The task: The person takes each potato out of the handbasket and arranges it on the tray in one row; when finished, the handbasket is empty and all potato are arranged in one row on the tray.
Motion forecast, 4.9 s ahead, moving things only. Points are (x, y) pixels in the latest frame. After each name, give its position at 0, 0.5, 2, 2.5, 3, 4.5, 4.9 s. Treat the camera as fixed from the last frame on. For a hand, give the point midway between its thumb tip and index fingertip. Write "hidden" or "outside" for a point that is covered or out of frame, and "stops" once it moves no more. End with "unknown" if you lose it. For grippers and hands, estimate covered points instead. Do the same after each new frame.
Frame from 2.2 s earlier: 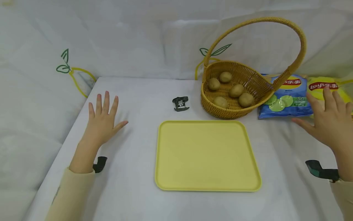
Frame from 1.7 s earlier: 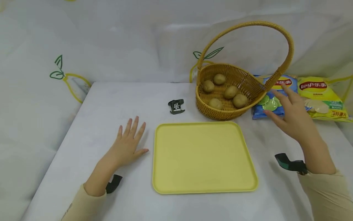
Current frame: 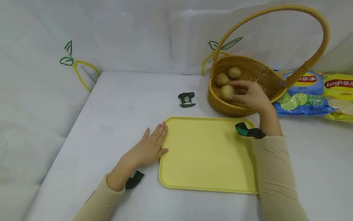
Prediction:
round brown potato: (227, 93) (216, 88) (174, 122) stops
right hand: (232, 90) (222, 86) (184, 122) (187, 118) (216, 105) (260, 90) (259, 92)

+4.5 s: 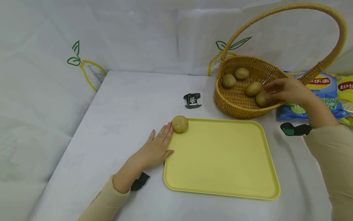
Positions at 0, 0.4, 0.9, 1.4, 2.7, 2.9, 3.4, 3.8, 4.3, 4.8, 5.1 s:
oval brown potato: (264, 99) (264, 99) (263, 99) (260, 96) (242, 92) (236, 94) (215, 103) (198, 116) (194, 123) stops
right hand: (269, 92) (267, 94) (267, 95) (265, 93) (249, 92) (243, 94) (222, 104) (203, 117) (199, 124) stops

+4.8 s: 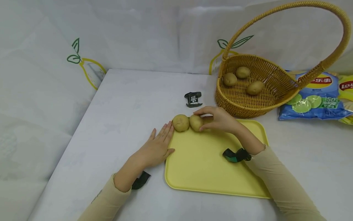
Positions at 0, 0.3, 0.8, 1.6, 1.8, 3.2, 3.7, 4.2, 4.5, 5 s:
oval brown potato: (255, 88) (255, 88) (255, 88) hidden hidden (254, 88) (250, 88) (246, 83) (238, 90) (226, 100)
right hand: (201, 123) (202, 122) (207, 115) (234, 91) (245, 85) (258, 84) (253, 84) (249, 82) (241, 88) (230, 99)

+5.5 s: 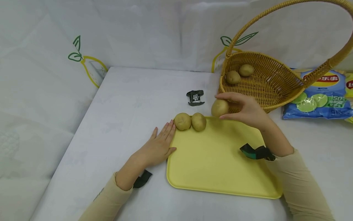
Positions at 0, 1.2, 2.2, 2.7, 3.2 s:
oval brown potato: (220, 109) (213, 124) stops
right hand: (223, 109) (214, 124) (232, 95) (242, 72) (246, 69)

